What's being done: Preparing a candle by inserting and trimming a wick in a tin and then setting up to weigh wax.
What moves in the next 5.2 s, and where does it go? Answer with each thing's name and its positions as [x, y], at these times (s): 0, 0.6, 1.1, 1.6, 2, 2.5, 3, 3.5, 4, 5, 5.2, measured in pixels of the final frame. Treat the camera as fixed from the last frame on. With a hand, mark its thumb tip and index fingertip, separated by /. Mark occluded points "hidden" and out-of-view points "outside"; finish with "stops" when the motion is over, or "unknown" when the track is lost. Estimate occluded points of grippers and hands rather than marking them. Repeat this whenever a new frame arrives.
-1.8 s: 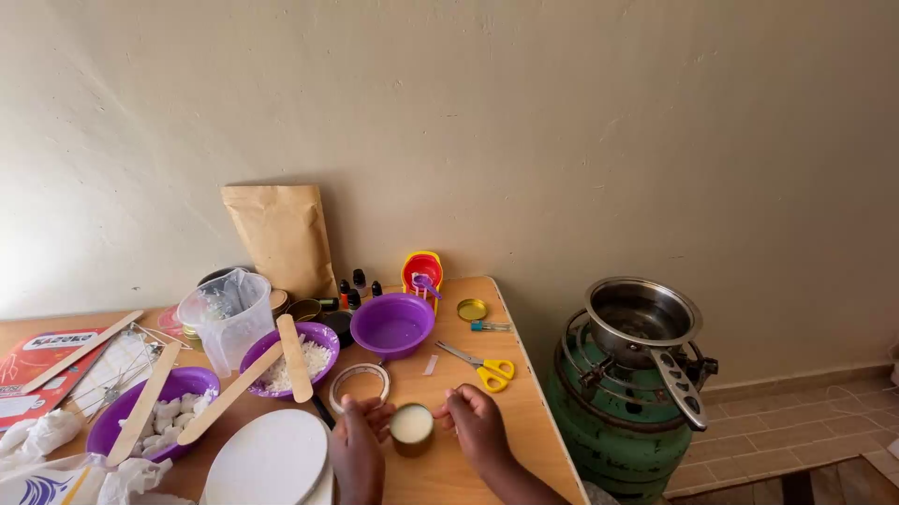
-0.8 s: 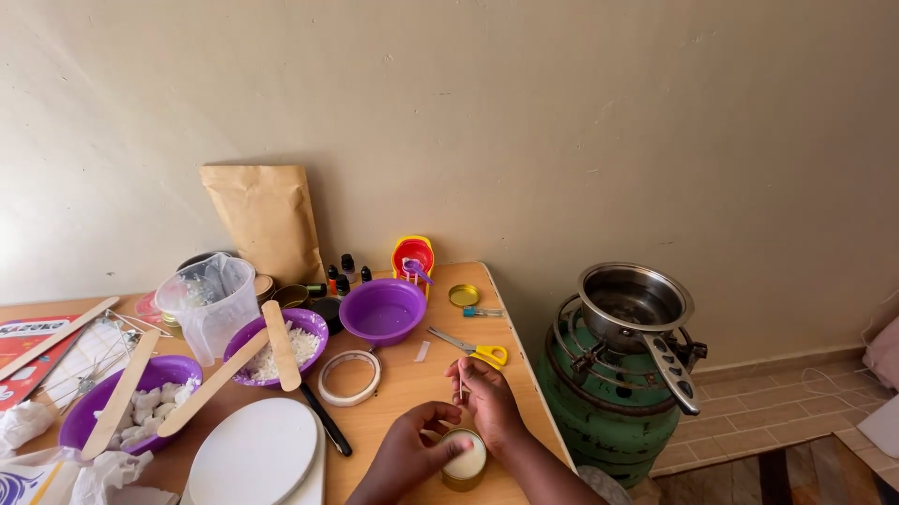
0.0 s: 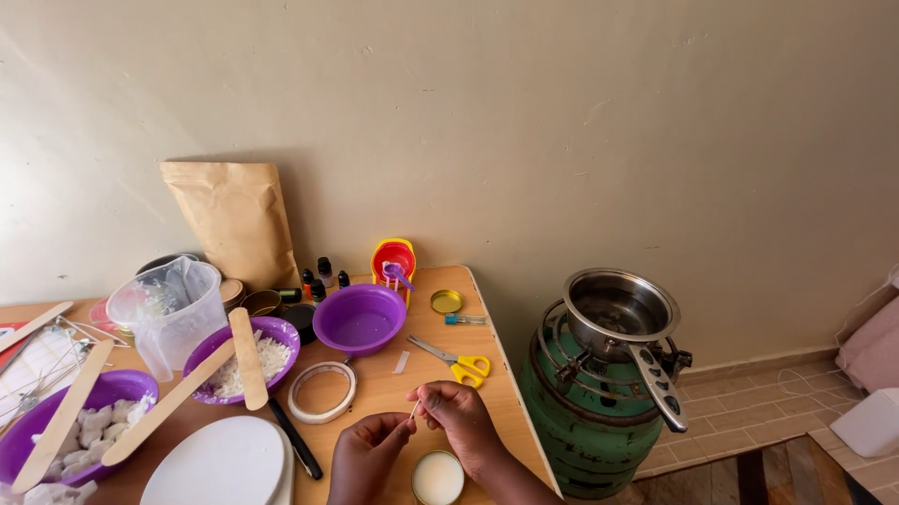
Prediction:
short white candle wick: [414, 410] [408, 410] [402, 416] [400, 416] [404, 409] [403, 412] [406, 414] [408, 410] [432, 394] [440, 462] [440, 461]
left hand: [413, 423]/[414, 421] [402, 428]/[405, 427] [393, 428]/[405, 428] [407, 427]/[407, 424] [402, 424]/[401, 424] [401, 425]/[402, 431] [404, 428]/[404, 432] [407, 425]/[409, 430] [438, 470]/[431, 422] outside/[452, 466] outside/[450, 467]
right hand: [422, 390]/[417, 407] [411, 390]/[407, 399] [405, 403]/[403, 402] [409, 398]/[406, 401] [412, 391]/[409, 396] [409, 395]/[405, 405] [411, 394]/[409, 406] [408, 403]/[407, 397] [439, 381]/[434, 386] [439, 458]/[439, 458] [439, 459]/[438, 458]

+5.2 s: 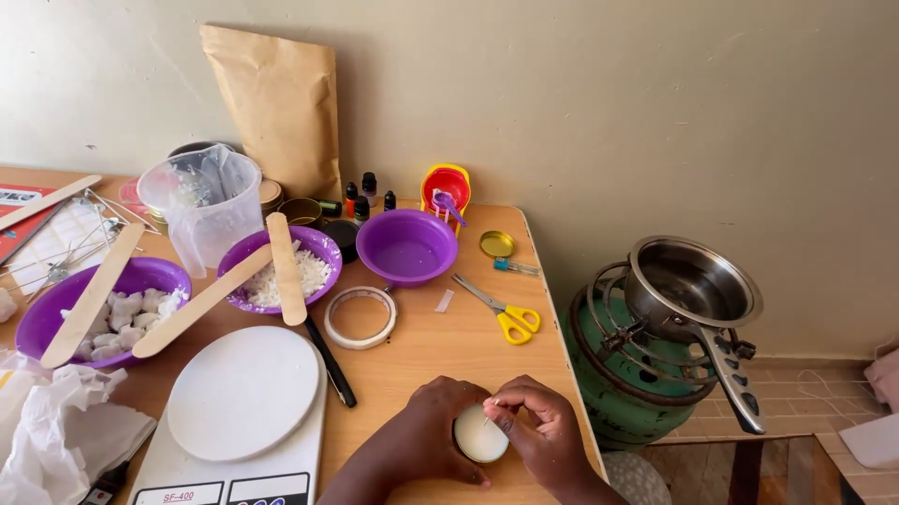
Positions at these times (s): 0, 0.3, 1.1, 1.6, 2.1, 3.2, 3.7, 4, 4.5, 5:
left hand: [489, 489]/[496, 418] [490, 488]/[496, 417] [503, 451]/[496, 395] [497, 414]/[494, 405] [490, 401]/[482, 392] [492, 483]/[495, 416] stops
right hand: [488, 409]/[487, 408] [487, 412]/[486, 414] [499, 407]/[495, 399] [503, 406]/[495, 397] [492, 404]/[494, 394] [494, 412]/[497, 419] [486, 420]/[490, 423] stops

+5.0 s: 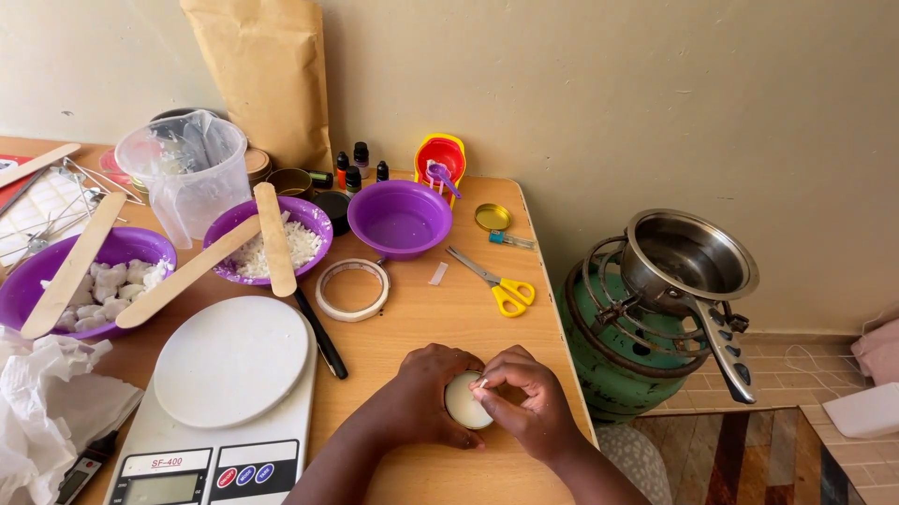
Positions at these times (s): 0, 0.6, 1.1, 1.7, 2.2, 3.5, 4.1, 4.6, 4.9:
right hand: [473, 391]/[480, 397] [473, 392]/[482, 397] [474, 393]/[481, 398] [473, 392]/[480, 397] [473, 393]/[480, 399] [472, 393]/[477, 400] [473, 395]/[462, 380] [471, 392]/[476, 394] [471, 391]/[478, 394]

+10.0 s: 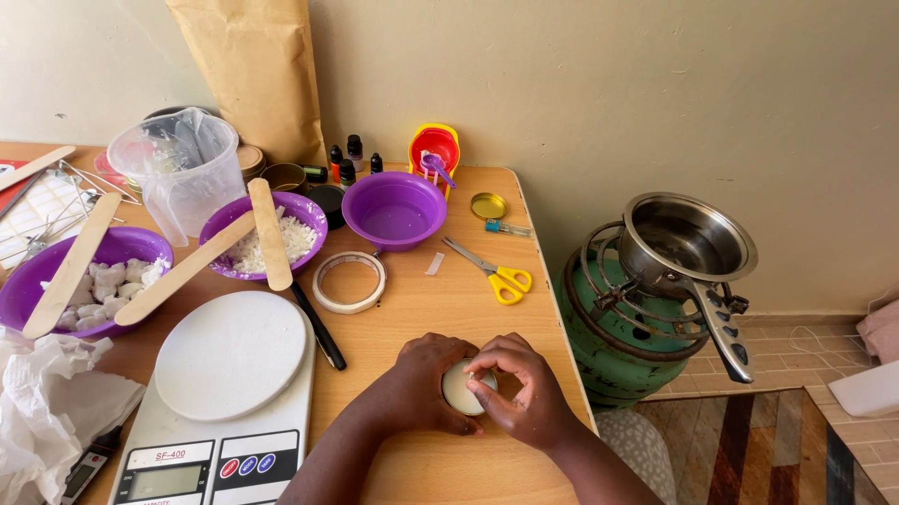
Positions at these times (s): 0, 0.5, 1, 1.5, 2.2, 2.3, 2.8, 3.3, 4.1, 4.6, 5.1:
small gold candle tin with white wax: [468, 387] [467, 387] [466, 387] [469, 386] [479, 362] [470, 344] [443, 315] [456, 318] [465, 306] [464, 307] [464, 313]
short white candle wick: [471, 377] [470, 377] [469, 378] [472, 381] [481, 356] [472, 336] [444, 305] [457, 317] [467, 303] [463, 302] [464, 311]
left hand: [481, 435]/[480, 379] [481, 435]/[483, 369] [481, 433]/[482, 372] [470, 436]/[480, 354] [501, 409]/[481, 338] [500, 385]/[467, 321] [408, 292]/[436, 296] [395, 285]/[431, 288] [406, 288]/[433, 289] [412, 290]/[434, 289] [416, 297]/[432, 295]
right hand: [469, 383]/[465, 376] [466, 377]/[474, 385] [466, 379]/[471, 382] [497, 357]/[490, 328] [517, 316]/[483, 319] [510, 307]/[468, 309] [471, 302]/[436, 291] [487, 288]/[461, 280] stops

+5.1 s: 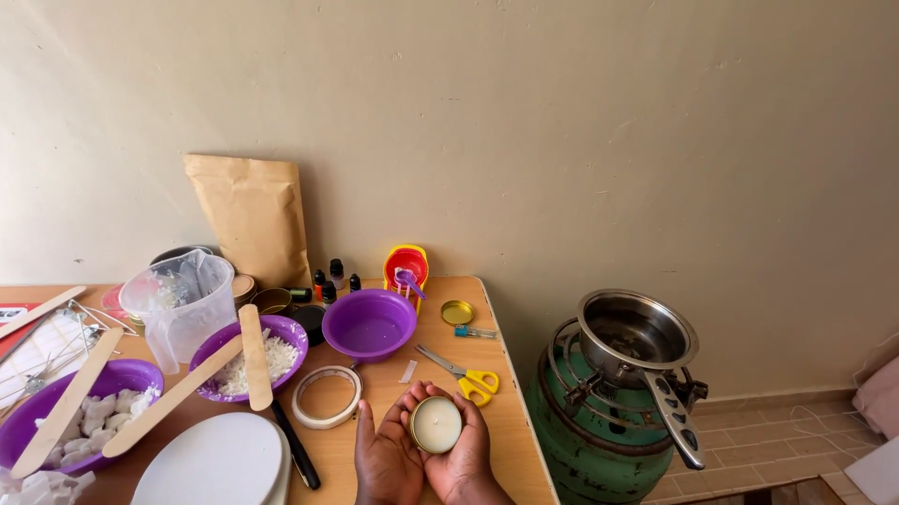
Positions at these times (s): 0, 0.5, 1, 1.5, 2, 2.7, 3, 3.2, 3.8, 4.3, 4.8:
small gold candle tin with white wax: [435, 425] [434, 427] [430, 417] [424, 404] [421, 410] stops
short white candle wick: [435, 422] [436, 425] [431, 410] [423, 394] [421, 401] hidden hidden hidden hidden hidden hidden
left hand: [390, 412]/[408, 407] [395, 414]/[406, 406] [395, 408]/[402, 398] [409, 411]/[410, 399] [410, 414]/[405, 399] [421, 416]/[410, 398] [422, 419]/[409, 398] [425, 419]/[410, 396] [432, 421]/[411, 394] [436, 426]/[412, 396] [440, 426]/[414, 392]
right hand: [454, 392]/[429, 389] [455, 392]/[430, 391] [456, 392]/[429, 387] [470, 385]/[435, 375] [436, 386]/[431, 383] [428, 392]/[437, 385] [426, 394]/[434, 386] [425, 396]/[435, 386] [425, 396]/[435, 387] [426, 396]/[436, 387] [433, 388]/[431, 386]

